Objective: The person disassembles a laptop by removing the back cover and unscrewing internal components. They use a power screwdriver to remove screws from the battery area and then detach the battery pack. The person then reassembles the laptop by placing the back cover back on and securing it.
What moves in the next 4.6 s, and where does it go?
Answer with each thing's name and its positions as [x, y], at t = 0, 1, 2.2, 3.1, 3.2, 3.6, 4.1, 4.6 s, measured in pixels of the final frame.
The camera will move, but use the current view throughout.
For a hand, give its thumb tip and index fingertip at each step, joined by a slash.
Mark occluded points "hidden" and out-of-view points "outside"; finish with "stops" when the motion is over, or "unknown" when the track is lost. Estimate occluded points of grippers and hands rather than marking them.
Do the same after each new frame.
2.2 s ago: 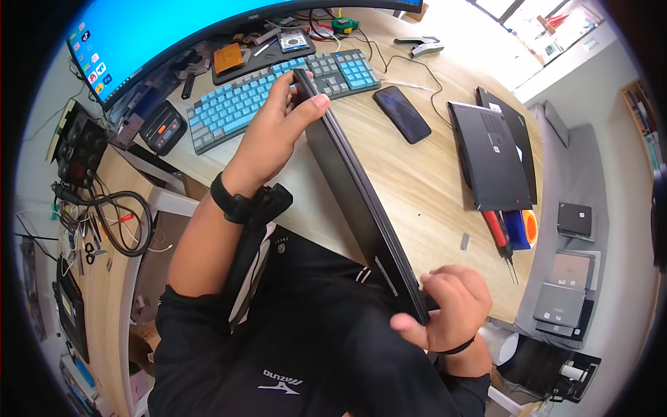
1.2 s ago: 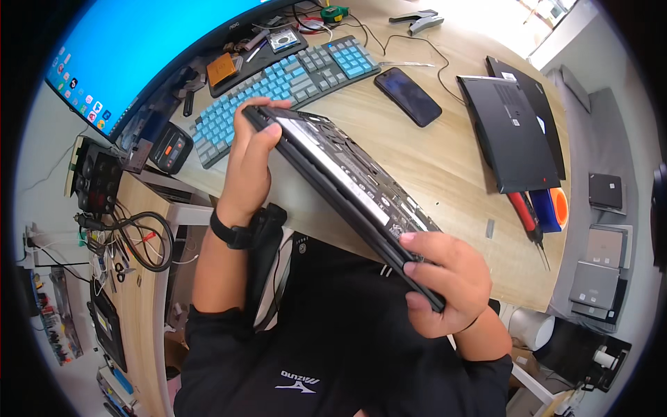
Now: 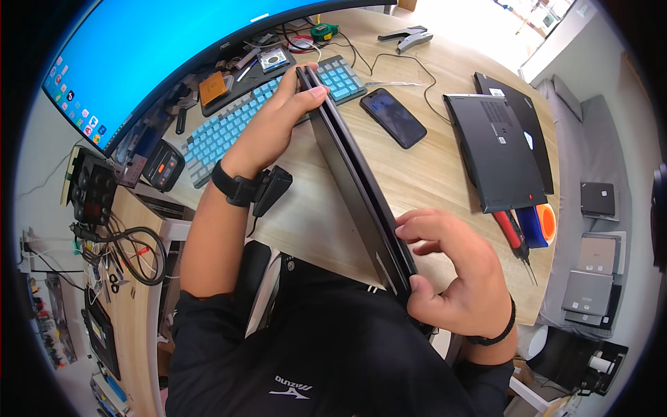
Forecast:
black ThinkPad laptop: [357, 186] [357, 206] [365, 218] [362, 212] [362, 213] [362, 214] [345, 191] [337, 207]
left hand: [315, 87]/[320, 67] [223, 164]/[246, 136] [322, 136]/[325, 152] [312, 118]/[315, 136] [314, 118]/[316, 136] [330, 124]/[330, 144] [310, 119]/[327, 142] [281, 133]/[312, 161]
right hand: [422, 275]/[409, 231] [488, 237]/[468, 197] [452, 279]/[426, 225] [465, 275]/[454, 223] [464, 274]/[455, 223] [461, 268]/[460, 221] [396, 300]/[371, 259] [349, 306]/[345, 268]

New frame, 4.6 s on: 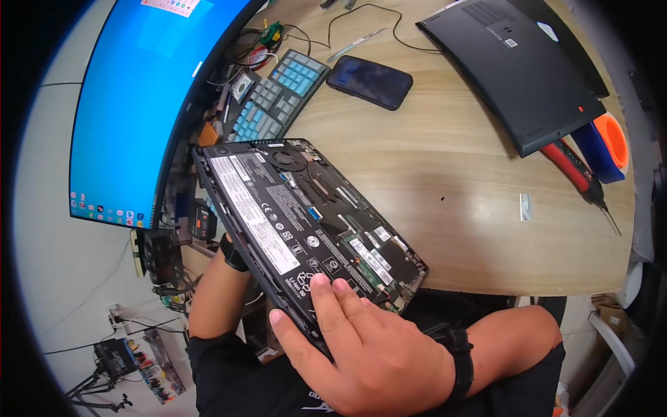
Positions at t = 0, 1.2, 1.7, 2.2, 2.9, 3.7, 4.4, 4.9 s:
black ThinkPad laptop: [307, 224] [305, 245] [303, 247] [302, 248] [301, 247] [303, 247] [304, 247] [324, 234]
left hand: [248, 166]/[293, 176] [226, 146]/[287, 143] [244, 128]/[294, 135] [243, 133]/[294, 135] [247, 137]/[294, 134] [242, 134]/[296, 137] [246, 135]/[296, 139] [257, 135]/[296, 130]
right hand: [308, 340]/[286, 306] [411, 306]/[399, 245] [410, 299]/[403, 233] [409, 300]/[404, 228] [411, 300]/[406, 229] [412, 300]/[405, 231] [414, 301]/[406, 232] [405, 301]/[410, 226]

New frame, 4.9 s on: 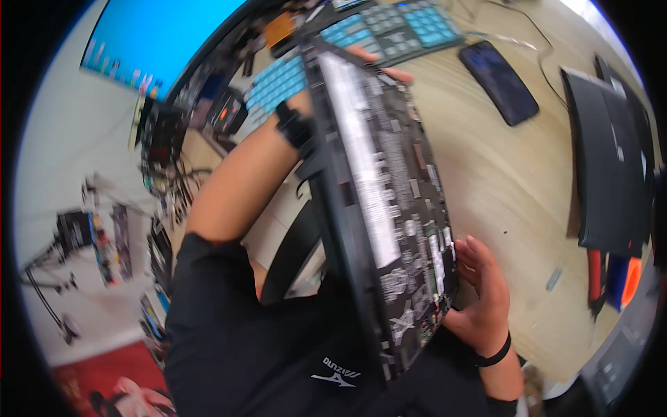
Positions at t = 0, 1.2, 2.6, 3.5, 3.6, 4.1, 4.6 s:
black ThinkPad laptop: [388, 198] [478, 184] [474, 188] [398, 192] [388, 200] [375, 204] [369, 205]
left hand: [366, 55]/[404, 75] [407, 41]/[444, 81] [408, 35]/[446, 80] [373, 57]/[421, 83] [372, 54]/[421, 83] [372, 52]/[417, 84] [363, 52]/[410, 83]
right hand: [426, 301]/[469, 237] [492, 301]/[519, 268] [482, 303]/[502, 265] [430, 300]/[468, 240] [430, 299]/[466, 240] [426, 296]/[462, 243] [430, 297]/[462, 246]

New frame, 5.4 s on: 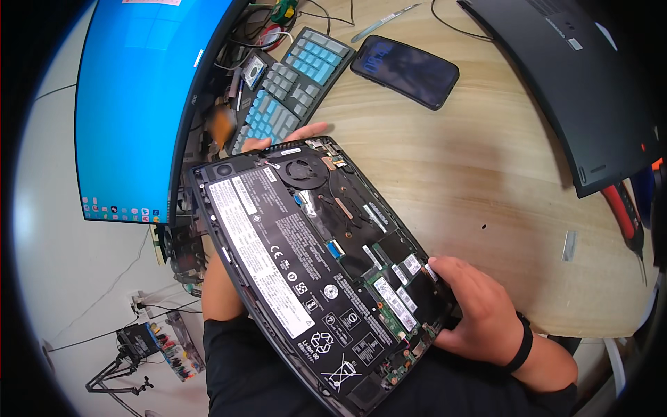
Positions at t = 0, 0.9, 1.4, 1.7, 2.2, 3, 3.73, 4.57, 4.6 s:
black ThinkPad laptop: [323, 269] [326, 268] [328, 267] [323, 269] [326, 268] [349, 242] [365, 227] [379, 221] [379, 221]
left hand: [259, 138]/[324, 126] [261, 139]/[329, 127] [260, 127]/[326, 127] [238, 130]/[295, 135] [199, 194]/[224, 154] [252, 234]/[254, 185] [290, 245]/[276, 202] [323, 254]/[298, 212] [324, 254]/[298, 213]
right hand: [430, 323]/[434, 265] [426, 322]/[435, 262] [430, 323]/[437, 264] [432, 321]/[436, 266] [438, 317]/[436, 268] [479, 268]/[462, 233] [508, 239]/[499, 189] [524, 276]/[531, 232] [524, 277]/[531, 232]

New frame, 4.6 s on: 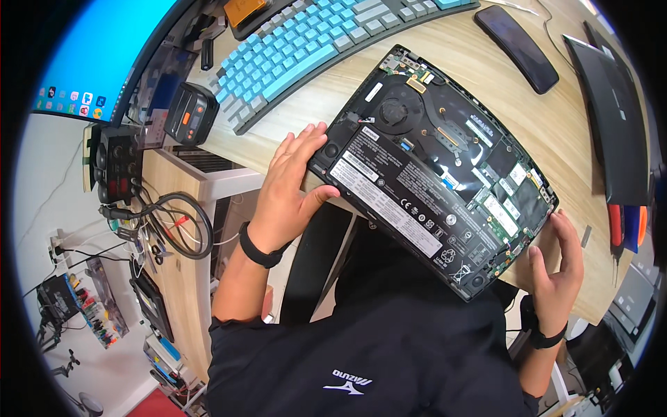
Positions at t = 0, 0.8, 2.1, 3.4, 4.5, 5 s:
black ThinkPad laptop: [436, 170] [439, 182] [453, 183] [437, 197] [442, 191] [442, 191]
red and black power screwdriver: [615, 223] [615, 223] [615, 223] [615, 223] [597, 216] hidden
left hand: [344, 194]/[324, 134] [353, 229]/[334, 171] [369, 237]/[351, 177] [326, 230]/[307, 175] [340, 239]/[328, 179] [319, 234]/[303, 192]
right hand: [540, 253]/[554, 218] [542, 246]/[557, 214] [551, 240]/[565, 205] [523, 255]/[544, 213] [595, 225]/[605, 207] unknown

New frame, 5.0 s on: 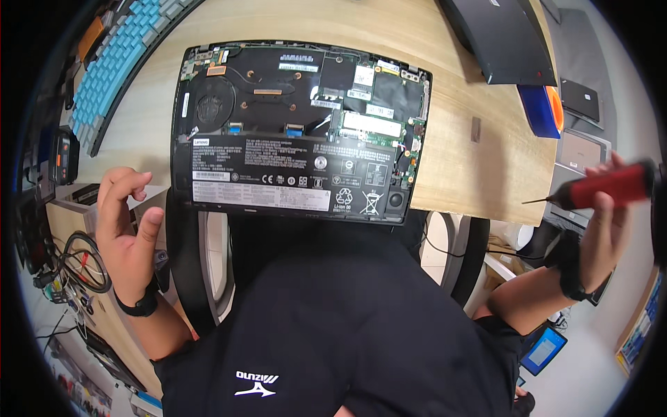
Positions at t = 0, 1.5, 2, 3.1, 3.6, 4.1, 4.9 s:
red and black power screwdriver: [610, 188] outside [150, 25] [114, 83] [74, 132] [75, 122] [97, 85]
left hand: [165, 213]/[146, 177] [187, 129]/[193, 116] [186, 131]/[189, 122] [194, 134]/[193, 129] [195, 134]/[193, 129] [197, 134]/[197, 126] [202, 134]/[196, 127]

